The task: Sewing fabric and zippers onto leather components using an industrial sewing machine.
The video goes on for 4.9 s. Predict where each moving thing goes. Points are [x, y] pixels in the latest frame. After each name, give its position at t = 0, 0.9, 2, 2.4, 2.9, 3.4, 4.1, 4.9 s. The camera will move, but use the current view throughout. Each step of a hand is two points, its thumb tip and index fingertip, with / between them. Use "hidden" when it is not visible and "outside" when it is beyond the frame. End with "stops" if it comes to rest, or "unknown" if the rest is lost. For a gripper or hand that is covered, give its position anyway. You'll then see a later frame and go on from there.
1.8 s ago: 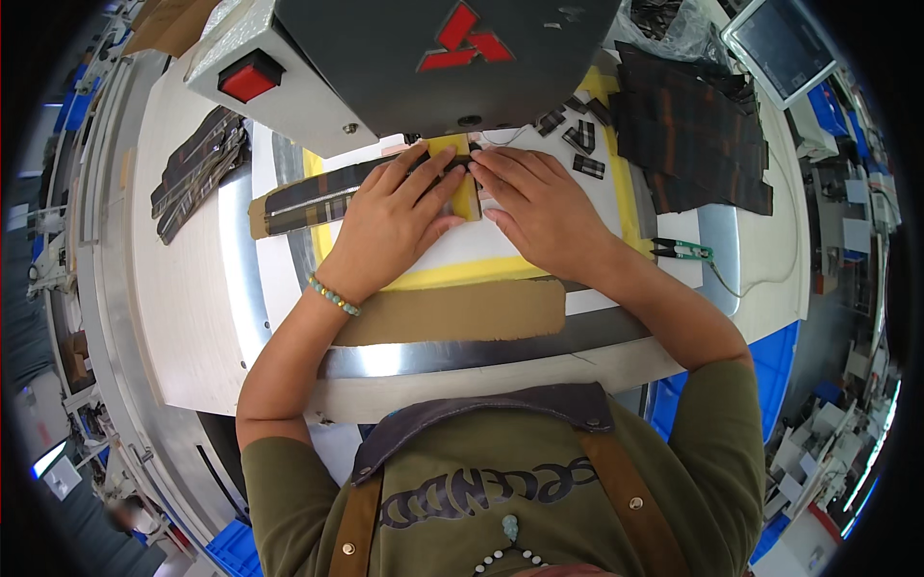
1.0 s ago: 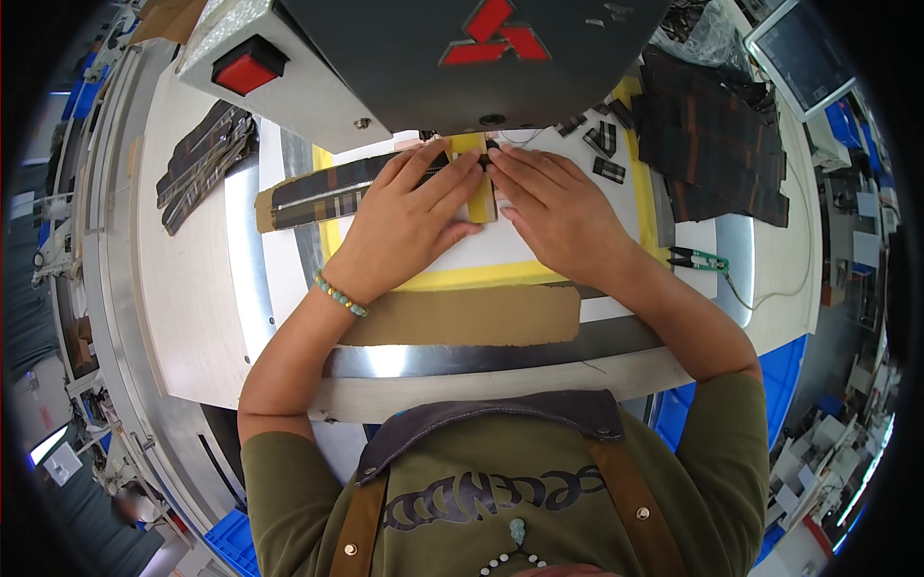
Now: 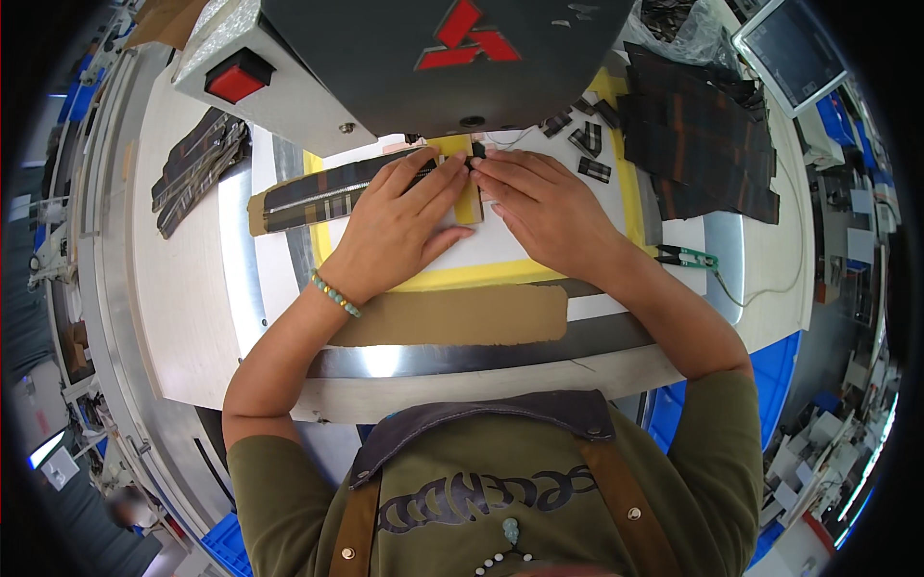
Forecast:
plaid zipper panel with tan backing: [344, 190] [341, 188] [343, 159] [343, 159] [340, 157] [346, 161] [369, 162] [369, 162]
small plaid fabric tab: [468, 163] [468, 161] [478, 131] [479, 131] [474, 129] [479, 135] [481, 150] [481, 150]
left hand: [463, 233]/[464, 170] [445, 223]/[458, 168] [453, 191]/[465, 137] [456, 193]/[465, 138] [456, 188]/[466, 136] [460, 196]/[467, 144] [381, 335]/[372, 301] [412, 286]/[413, 278]
right hand: [503, 211]/[483, 178] [505, 205]/[487, 176] [526, 161]/[515, 128] [524, 162]/[515, 130] [524, 159]/[513, 126] [526, 166]/[515, 133] [550, 163]/[534, 139] [639, 127]/[645, 101]

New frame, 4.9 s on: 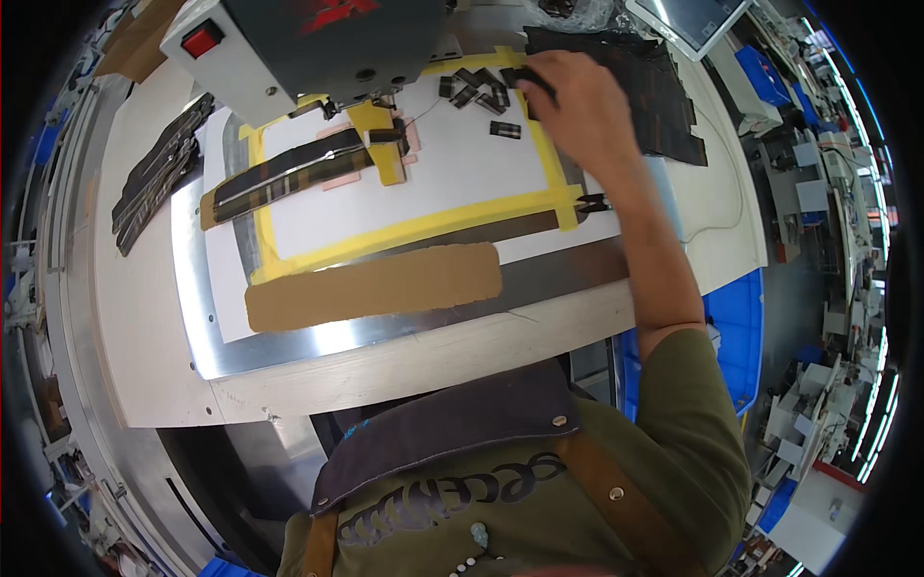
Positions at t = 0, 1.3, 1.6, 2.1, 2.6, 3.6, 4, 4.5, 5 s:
plaid zipper panel with tan backing: [292, 170] [282, 182] [285, 183] [285, 185] [285, 186] stops
dark plaid fabric strip: [528, 81] [458, 128] [459, 127] [461, 130] [457, 125] [477, 123] [480, 119] [485, 115] [488, 115]
left hand: [352, 295]/[353, 289] [394, 192]/[393, 148] [390, 191]/[391, 151] [397, 196]/[389, 142] [397, 195]/[393, 145] [389, 197]/[381, 150] [392, 198]/[381, 154] [394, 199]/[381, 154] [379, 197]/[374, 147]
right hand: [525, 85]/[528, 62] [431, 110]/[436, 108] [431, 112]/[435, 108] [427, 112]/[436, 111] [428, 122]/[413, 108] [434, 154]/[402, 158] [436, 152]/[405, 155] stops

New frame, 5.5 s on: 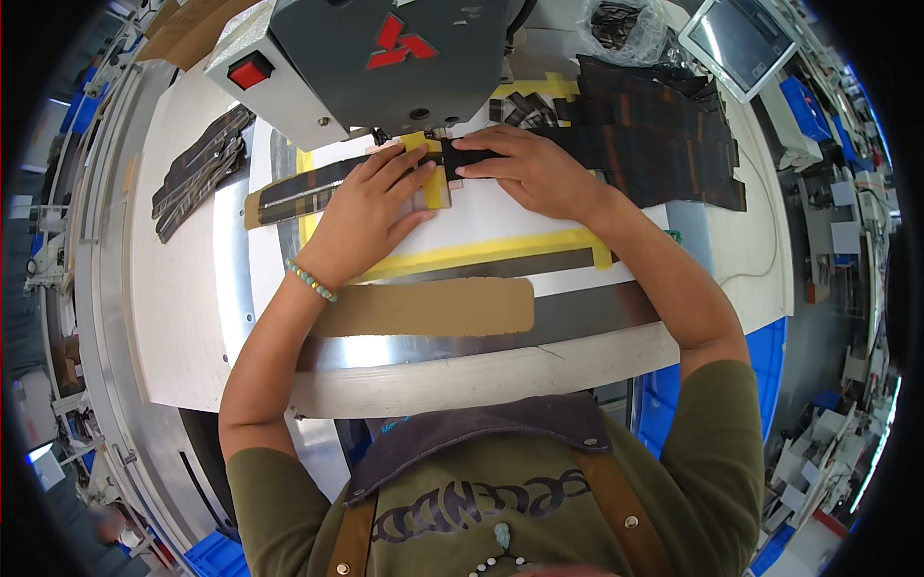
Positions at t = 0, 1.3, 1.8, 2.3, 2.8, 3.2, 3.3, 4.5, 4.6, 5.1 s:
plaid zipper panel with tan backing: [332, 186] [319, 161] [322, 189] [330, 190] [336, 188] [338, 186] [339, 185] [340, 182] [340, 183] [338, 175]
dark plaid fabric strip: [554, 147] [553, 119] [550, 146] [552, 150] [552, 151] [553, 150] stops
small plaid fabric tab: hidden hidden [431, 158] [440, 157] [453, 154] [449, 147] stops
left hand: [425, 214]/[430, 166] [398, 175]/[404, 137] [403, 204]/[412, 168] [415, 212]/[431, 172] [429, 212]/[443, 165] [451, 216]/[451, 166] [453, 217]/[450, 165] [454, 211]/[452, 164] [454, 210]/[452, 163] [452, 202]/[449, 157]
right hand: [491, 175]/[463, 176] [495, 142]/[473, 134] [480, 178]/[450, 160] [489, 179]/[461, 164] [490, 175]/[466, 163] [490, 167]/[465, 151] [491, 173]/[464, 155] [489, 172]/[463, 157] [489, 171]/[462, 156] [487, 164]/[462, 148]

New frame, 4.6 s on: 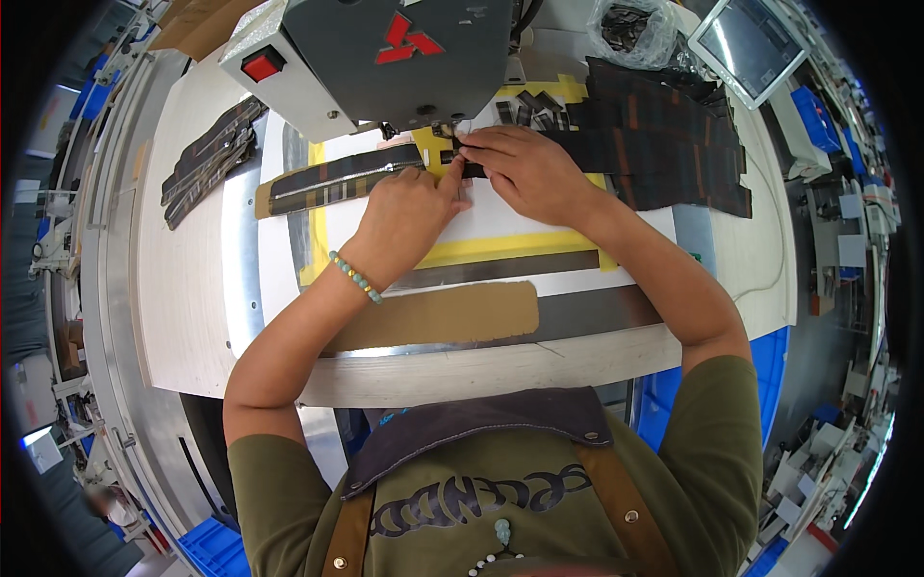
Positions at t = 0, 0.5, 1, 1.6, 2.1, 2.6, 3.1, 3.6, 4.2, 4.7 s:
plaid zipper panel with tan backing: [349, 176] [348, 168] [348, 166] [349, 166] [348, 164] [348, 160] [344, 153] [344, 153] [343, 162] [337, 163]
dark plaid fabric strip: [560, 150] [564, 146] [561, 145] [559, 145] [558, 143] [562, 140] [564, 127] [554, 126] [563, 137] [564, 138]
left hand: [461, 206]/[460, 160] [459, 198]/[458, 155] [457, 194]/[454, 160] [424, 204]/[428, 174] [416, 198]/[419, 175] [415, 200]/[418, 179] [422, 216]/[428, 193] [442, 545]/[480, 534] [387, 210]/[388, 179] [387, 184]/[394, 147]
right hand: [497, 170]/[471, 153] [495, 163]/[471, 146] [499, 169]/[471, 155] [498, 172]/[473, 158] [498, 170]/[476, 158] [498, 164]/[474, 152] [494, 150]/[470, 134] [556, 150]/[542, 133] [487, 156]/[477, 146] [489, 159]/[466, 143]

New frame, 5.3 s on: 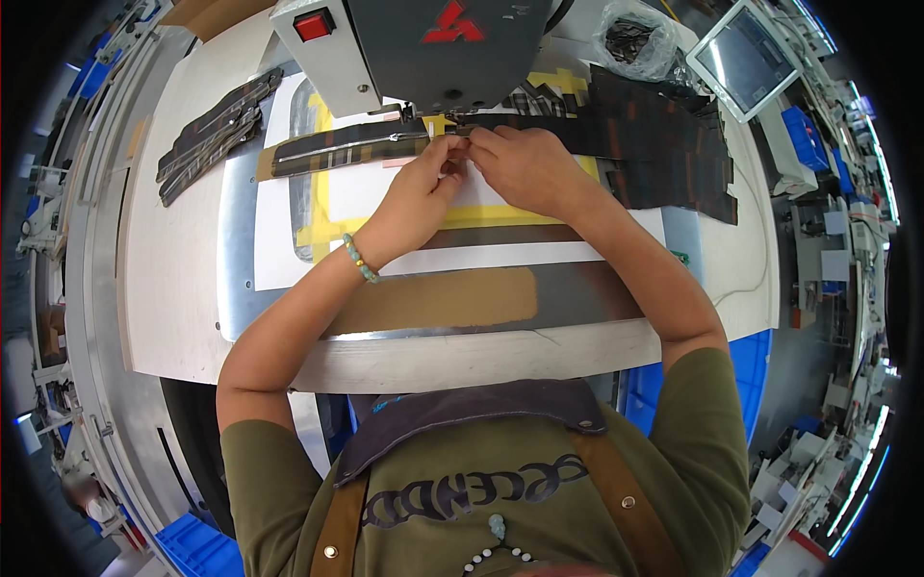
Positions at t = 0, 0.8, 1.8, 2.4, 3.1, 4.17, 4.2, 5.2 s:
left hand: [455, 179]/[467, 147] [403, 175]/[412, 145] [405, 180]/[414, 158] [542, 512]/[605, 500] [508, 533]/[557, 531] [337, 197]/[334, 171] [334, 193]/[332, 170] [364, 171]/[380, 139]
right hand: [490, 166]/[481, 156] [491, 160]/[478, 135] stops

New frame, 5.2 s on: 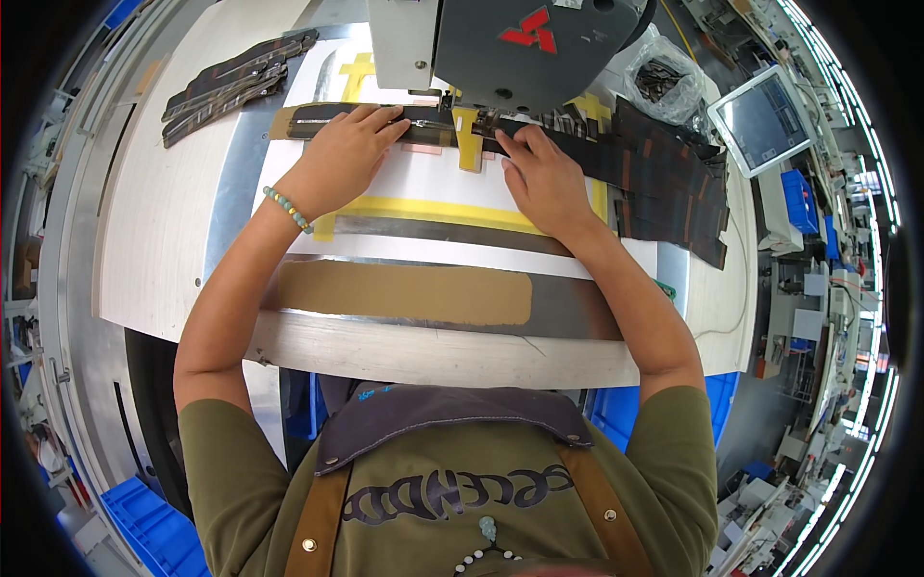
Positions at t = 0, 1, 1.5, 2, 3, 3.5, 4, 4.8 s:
plaid zipper panel with tan backing: [371, 123] [370, 126] [371, 124] [364, 140] [376, 208] [391, 222] [379, 214] [519, 292]
dark plaid fabric strip: [583, 154] [583, 157] [582, 156] [586, 177] [574, 235] [577, 248] [569, 246] [515, 443]
green thread snips: [666, 290] [666, 290] [666, 290] [666, 290] [666, 290] [634, 212] [533, 191] hidden
left hand: [380, 152]/[402, 123] [366, 152]/[401, 125] [367, 147]/[401, 124] [383, 157]/[409, 133] [453, 221]/[485, 203] [468, 245]/[503, 220] [462, 233]/[494, 207] [484, 332]/[446, 278]
right hand: [507, 167]/[501, 141] [506, 170]/[501, 144] [506, 168]/[502, 142] [503, 167]/[499, 149] [656, 271]/[655, 250] [632, 219]/[613, 201] [510, 199]/[506, 185] [507, 151]/[433, 140]

